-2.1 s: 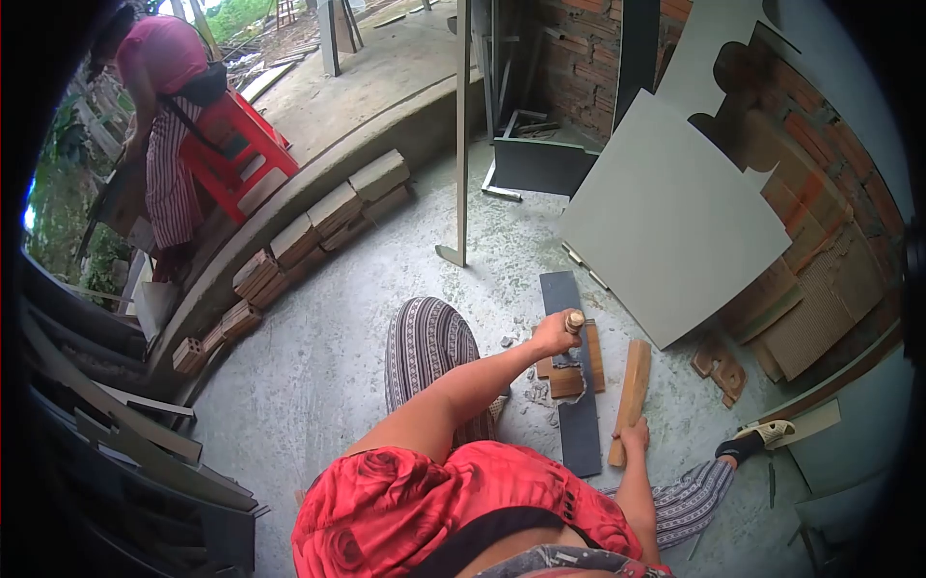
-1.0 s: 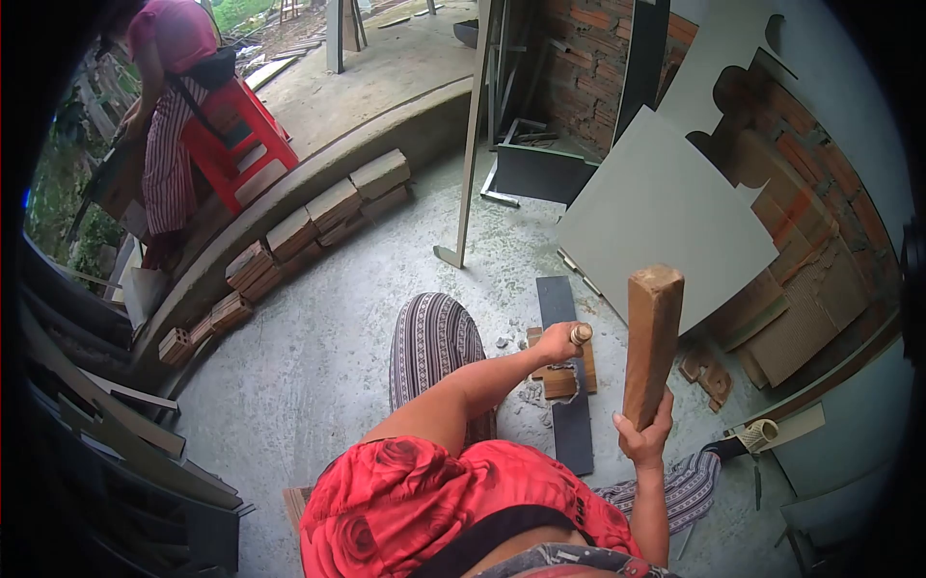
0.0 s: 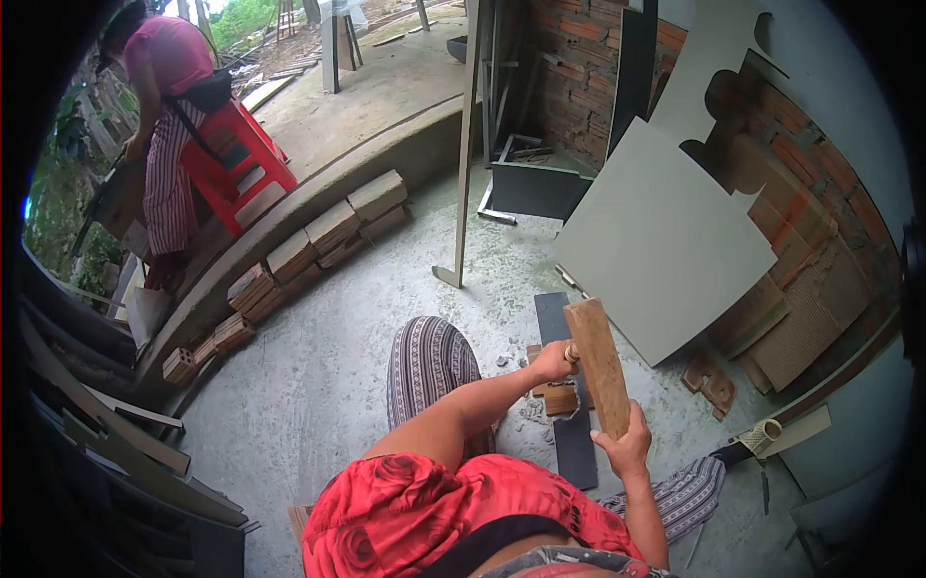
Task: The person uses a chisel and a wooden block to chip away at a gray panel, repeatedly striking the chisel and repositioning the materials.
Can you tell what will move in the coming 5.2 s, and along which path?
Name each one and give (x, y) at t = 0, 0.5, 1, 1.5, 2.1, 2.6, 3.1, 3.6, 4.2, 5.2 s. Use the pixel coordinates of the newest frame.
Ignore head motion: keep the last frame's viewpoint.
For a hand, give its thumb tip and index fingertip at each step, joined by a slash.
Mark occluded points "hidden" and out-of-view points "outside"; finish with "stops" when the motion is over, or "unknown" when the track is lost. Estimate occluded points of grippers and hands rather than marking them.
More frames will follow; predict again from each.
chisel with wooden handle: (569, 357) (574, 366) (571, 347) (570, 340) (561, 335) (557, 325) (541, 295) (538, 292) (555, 327) (566, 351)
long wooden block: (599, 368) (617, 376) (626, 407) (621, 416) stops
notched dark gray panel: (580, 397) (580, 397) (580, 397) (579, 386) (579, 376) (580, 382) (584, 375) (578, 378) (573, 387) (575, 397)
left hand: (578, 369)/(580, 354) (577, 372)/(580, 360) (585, 360)/(579, 343) (588, 351)/(578, 341) (579, 345)/(569, 337) (577, 333)/(569, 322) (554, 289)/(547, 282) (547, 280)/(542, 277) (573, 334)/(566, 326) (578, 361)/(571, 349)
right hand: (595, 435)/(624, 402) (604, 426)/(628, 399) (611, 444)/(638, 432) (551, 443)/(582, 409) (552, 453)/(586, 410) (562, 452)/(588, 407) (594, 426)/(583, 412) (572, 434)/(585, 408) (563, 457)/(584, 415) (612, 450)/(622, 445)

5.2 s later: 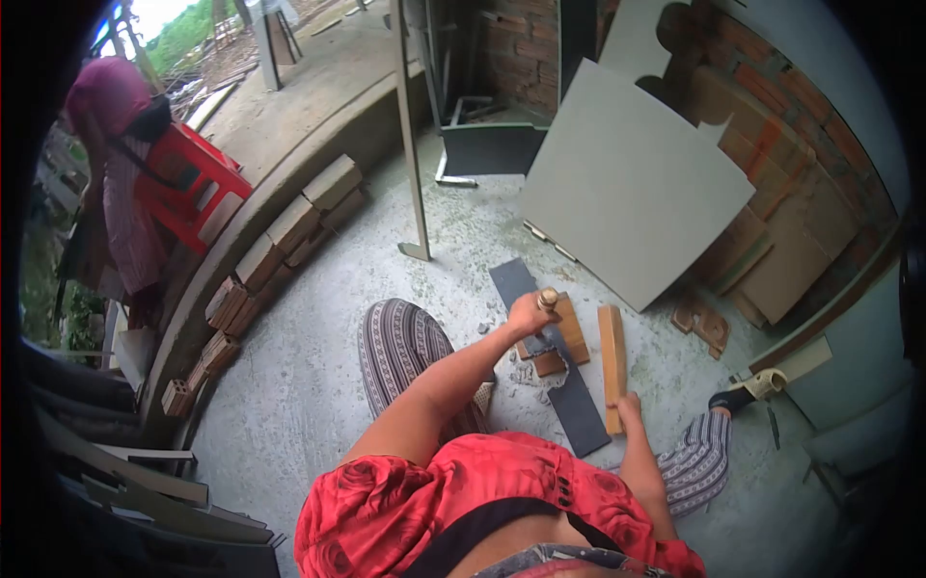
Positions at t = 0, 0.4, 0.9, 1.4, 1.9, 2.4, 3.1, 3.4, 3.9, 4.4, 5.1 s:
chisel with wooden handle: (544, 309) (546, 311) (555, 325) (559, 327) (561, 328) (559, 330) (560, 326) (556, 323) (558, 321) hidden hidden
long wooden block: (613, 367) (611, 351) (583, 333) (640, 371) (621, 375) (614, 384) (613, 386) (603, 323) (598, 332) (581, 359) (580, 346)
left hand: (558, 319)/(549, 307) (559, 320)/(550, 312) (565, 339)/(568, 318) (562, 344)/(560, 328) (562, 344)/(560, 329) (562, 348)/(560, 329) (560, 344)/(559, 330) (560, 341)/(560, 325) (561, 335)/(565, 317) (568, 332)/(569, 318) (566, 327)/(566, 311)
right hand: (610, 404)/(620, 397) (601, 386)/(606, 381) (599, 402)/(617, 376) (645, 391)/(638, 392) (635, 373)/(619, 382) (628, 382)/(611, 387) (607, 403)/(611, 398) (599, 397)/(624, 357) (594, 403)/(623, 357) (587, 413)/(606, 371) (592, 407)/(614, 365)

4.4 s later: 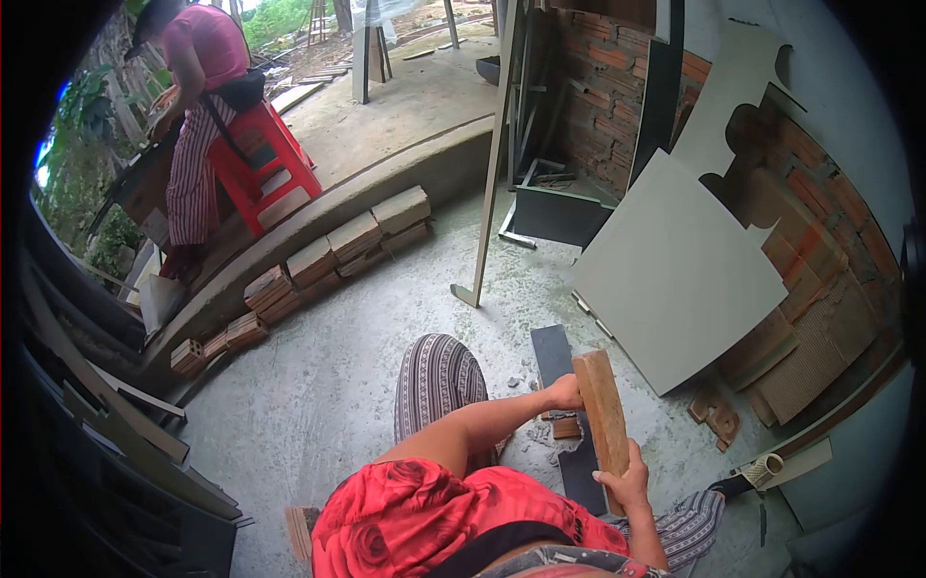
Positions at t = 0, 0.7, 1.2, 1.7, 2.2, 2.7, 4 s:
chisel with wooden handle: hidden hidden (587, 387) (589, 377) (595, 385) (592, 385) (589, 368)
long wooden block: (605, 425) (607, 413) (613, 402) (632, 439) (626, 444) (624, 444) (632, 408)
left hand: (595, 401)/(597, 389) (594, 396)/(597, 382) (593, 400)/(602, 384) (604, 382)/(596, 375) (616, 390)/(599, 382) (601, 396)/(595, 383) (606, 377)/(600, 370)
right hand: (598, 475)/(623, 440) (604, 472)/(632, 436) (607, 460)/(640, 426) (613, 462)/(639, 453) (605, 467)/(636, 456) (603, 468)/(632, 458) (619, 446)/(646, 429)

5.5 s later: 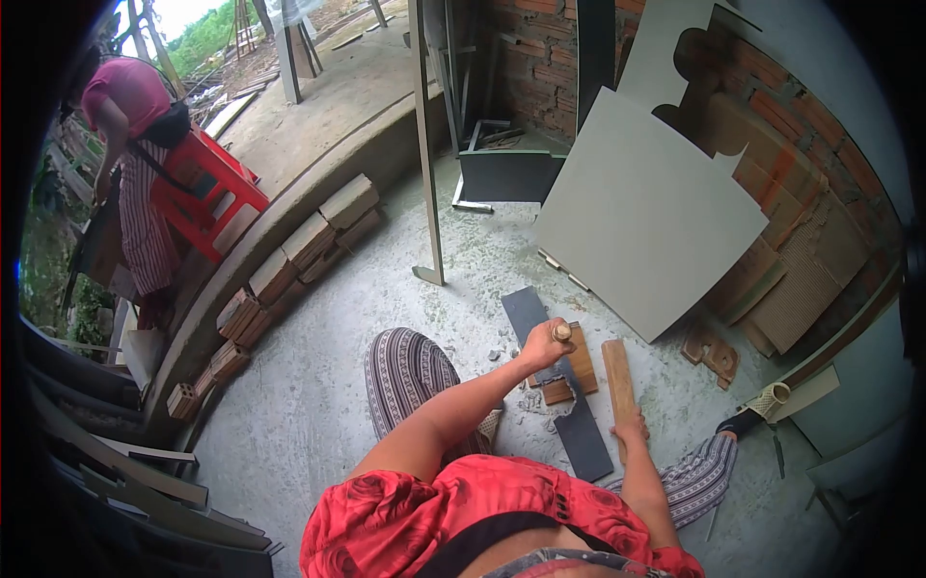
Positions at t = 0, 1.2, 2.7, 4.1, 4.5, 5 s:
chisel with wooden handle: (558, 341) hidden (568, 354) (447, 276) (461, 278) (468, 276)
long wooden block: (624, 397) (588, 362) (618, 393) stops
left hand: (573, 346)/(564, 337) (576, 356)/(572, 342) (574, 364)/(572, 349) (454, 256)/(446, 251) (469, 258)/(461, 252) (481, 260)/(472, 254)
right hand: (611, 431)/(636, 413) (603, 424)/(629, 382) (591, 411)/(617, 384) (604, 392)/(566, 399) (609, 392)/(571, 395) (588, 403)/(569, 402)

